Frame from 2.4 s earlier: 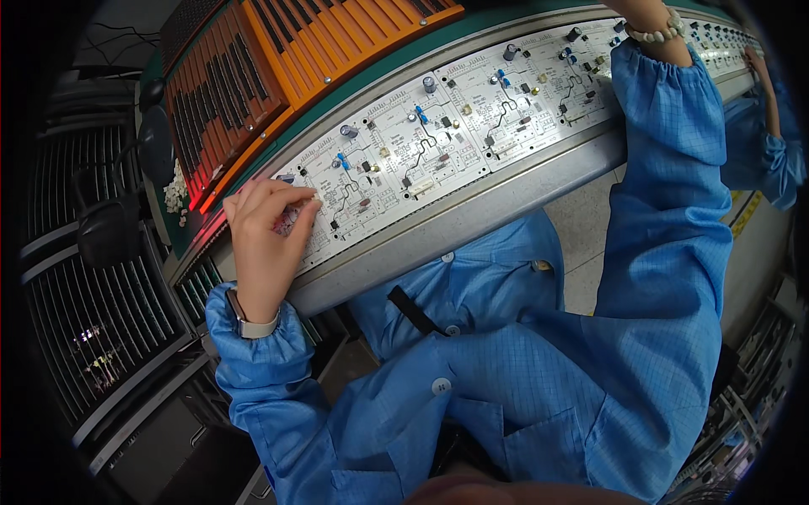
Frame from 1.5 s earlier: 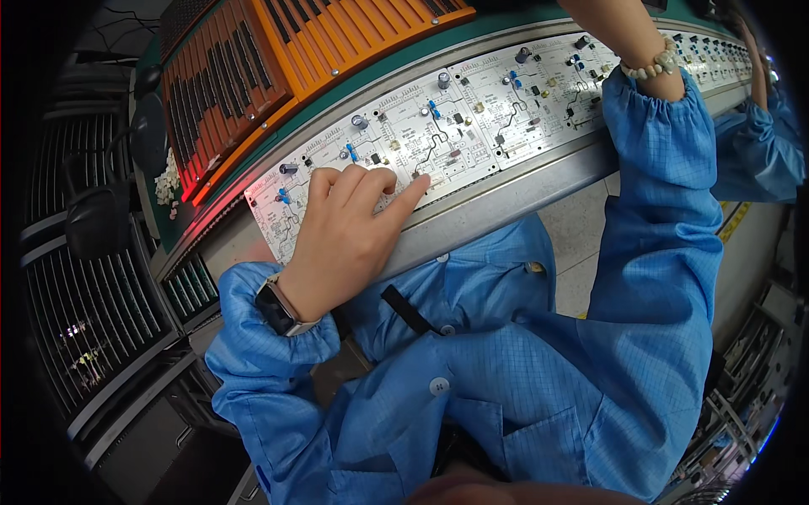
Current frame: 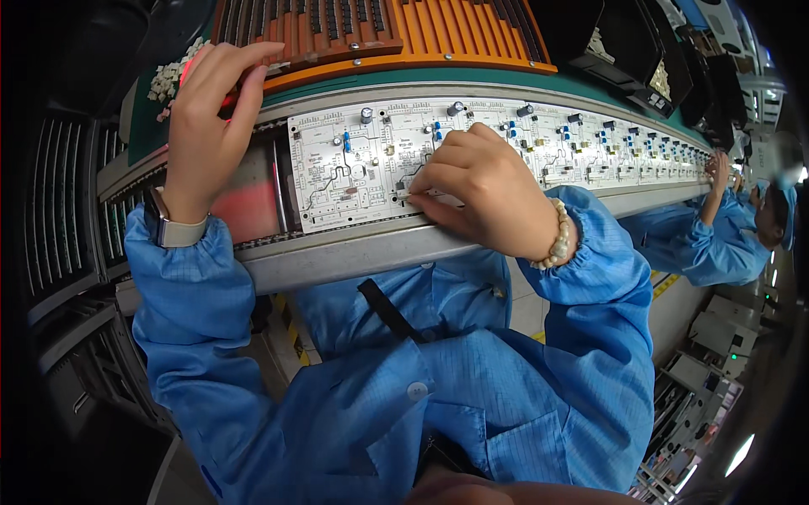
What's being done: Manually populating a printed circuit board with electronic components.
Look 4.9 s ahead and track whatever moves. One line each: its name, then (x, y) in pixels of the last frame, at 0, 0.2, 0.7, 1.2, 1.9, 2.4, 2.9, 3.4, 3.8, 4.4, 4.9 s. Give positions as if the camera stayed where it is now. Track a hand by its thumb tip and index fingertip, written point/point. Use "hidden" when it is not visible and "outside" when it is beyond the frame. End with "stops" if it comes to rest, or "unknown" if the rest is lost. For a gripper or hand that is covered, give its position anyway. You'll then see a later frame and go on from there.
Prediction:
left hand: (256, 69)/(275, 47) (254, 69)/(270, 48) (258, 70)/(271, 50) (260, 75)/(269, 56) (272, 56)/(277, 42) (293, 40)/(289, 33) (295, 45)/(289, 42) (292, 41)/(288, 36) (287, 43)/(284, 36) (359, 158)/(364, 144) (360, 164)/(367, 146)
right hand: (420, 200)/(421, 190) (428, 199)/(427, 191) (530, 33)/(526, 22) (526, 35)/(517, 29) (522, 37)/(519, 35) (515, 77)/(517, 69) (450, 151)/(447, 138) (431, 153)/(430, 139) (431, 154)/(427, 140) (428, 146)/(427, 130) (427, 148)/(427, 130)

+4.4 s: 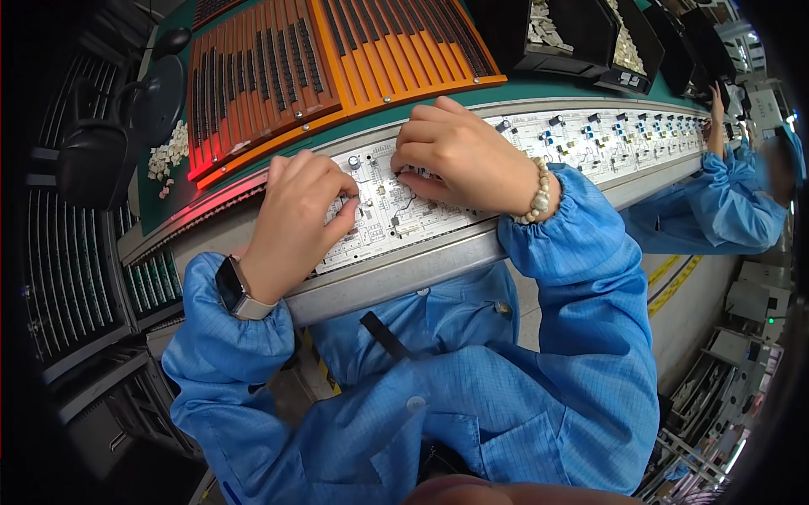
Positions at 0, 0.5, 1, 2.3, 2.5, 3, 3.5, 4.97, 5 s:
left hand: (345, 204)/(345, 191) (348, 209)/(350, 192) (352, 210)/(351, 196) (256, 123)/(265, 105) (255, 128)/(273, 105) (247, 130)/(268, 97) (240, 134)/(256, 100) (313, 264)/(330, 244) (312, 264)/(331, 244)
right hand: (407, 181)/(402, 166) (406, 183)/(401, 167) (406, 185)/(400, 169) (385, 197)/(377, 185) (362, 233)/(354, 224) (347, 240)/(344, 230) (350, 237)/(349, 231) (384, 249)/(351, 233) (384, 248)/(350, 234)

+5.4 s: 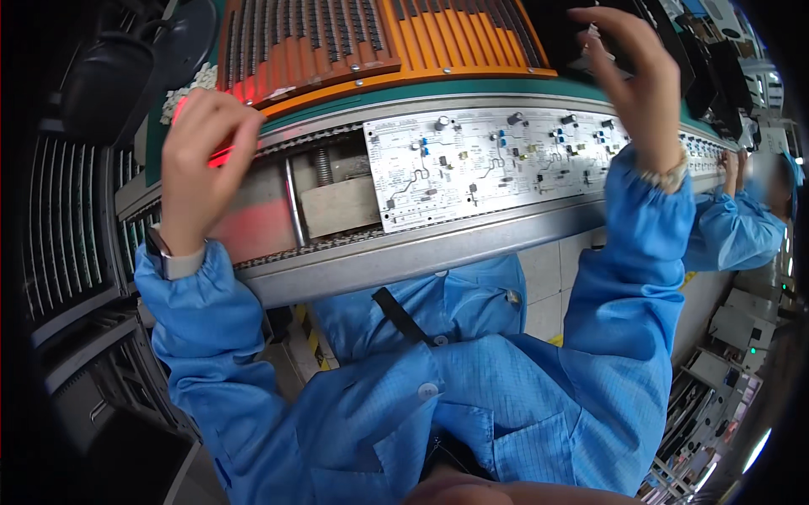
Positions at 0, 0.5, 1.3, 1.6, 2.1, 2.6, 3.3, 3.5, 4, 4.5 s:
small white connector: hidden hidden (191, 133) (307, 149) (378, 167) (383, 167) (390, 166) (392, 166) (397, 165) (398, 157)
left hand: (253, 136)/(255, 121) (174, 131)/(174, 123) (184, 129)/(185, 122) (294, 154)/(301, 135) (367, 174)/(366, 162) (373, 174)/(372, 163) (391, 169)/(389, 164) (392, 170)/(397, 157) (391, 167)/(397, 148) (275, 195)/(275, 176)
right hand: (584, 41)/(574, 16) (572, 34)/(569, 28) (584, 36)/(579, 32) (574, 26)/(579, 26) (582, 16)/(587, 20) (597, 39)/(588, 23) (434, 209)/(420, 200) (431, 206)/(425, 198) (443, 211)/(430, 197) (355, 285)/(334, 268)

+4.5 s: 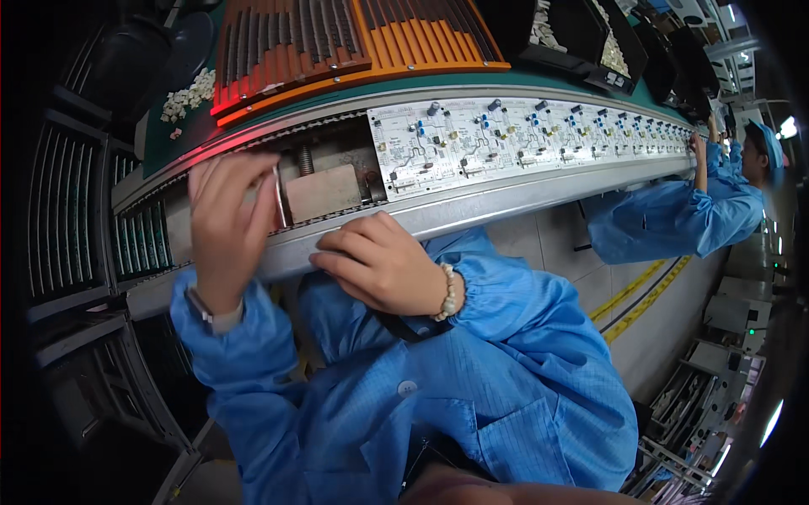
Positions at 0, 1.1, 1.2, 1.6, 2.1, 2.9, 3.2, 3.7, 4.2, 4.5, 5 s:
white printed circuit board panel: hidden (232, 317) (235, 320) (244, 316) (291, 318) (243, 389) (176, 368) (160, 271) (143, 178) (140, 164) (167, 129)
left hand: (266, 185)/(266, 166) (244, 314)/(243, 316) (241, 316)/(241, 318) (235, 314)/(239, 312) (322, 319)/(327, 313) (209, 385)/(258, 389) (134, 348)/(152, 333) (130, 280)/(127, 253) (115, 272)/(103, 235) (99, 242)/(100, 219) (113, 215)/(118, 191)
right hand: (342, 279)/(321, 259) (326, 289)/(302, 285) (325, 293)/(301, 295) (310, 305)/(292, 309) (305, 306)/(284, 306) (264, 327)/(226, 294) (273, 322)/(279, 326) (214, 199)/(203, 213) (179, 127)/(175, 123) (165, 130)/(165, 108) (225, 76)/(220, 63)

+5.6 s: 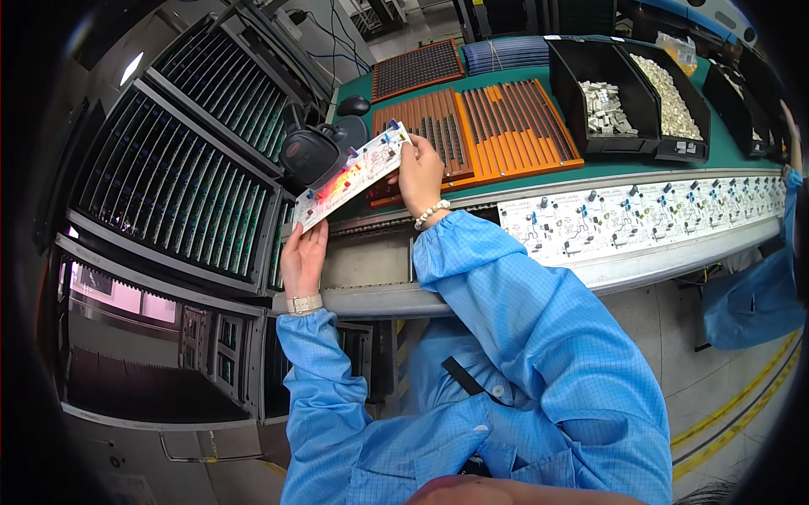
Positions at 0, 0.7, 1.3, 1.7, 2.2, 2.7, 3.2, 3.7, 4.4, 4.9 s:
white printed circuit board panel: (353, 175) (382, 150) (396, 248) (400, 251) (419, 251) (427, 253) stops
left hand: (294, 224)/(303, 210) (323, 198)/(331, 187) (334, 262)/(331, 254) (342, 263)/(336, 263) (353, 266)/(345, 259) (408, 184)/(406, 181) (427, 173)/(423, 170) (424, 169)/(420, 166) (454, 217)/(452, 210) (457, 225)/(454, 219)
right hand: (401, 141)/(398, 137) (446, 115)/(441, 116) (449, 253)/(472, 242) (450, 258)/(473, 251) (552, 168)/(554, 155) (564, 152)/(564, 142) (565, 154)/(564, 144) (555, 118)/(556, 114) (573, 159)/(570, 159) (572, 157)/(569, 156)

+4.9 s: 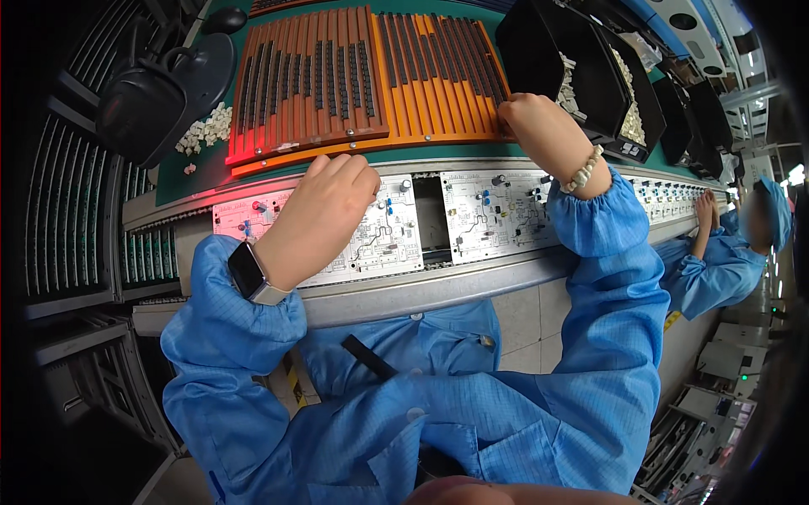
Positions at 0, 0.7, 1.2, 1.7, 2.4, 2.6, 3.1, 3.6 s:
left hand: (367, 200)/(364, 192) (363, 210)/(362, 198) (387, 222)/(385, 212) (396, 227)/(393, 223) (397, 223)/(394, 220) (401, 225)/(398, 223) (403, 220)/(401, 218) (374, 192)/(379, 173)
right hand: (515, 124)/(511, 122) (469, 155)/(473, 149) (467, 158)/(466, 148) (456, 160)/(458, 149) (455, 156)/(457, 145) (455, 151)/(456, 140) stops

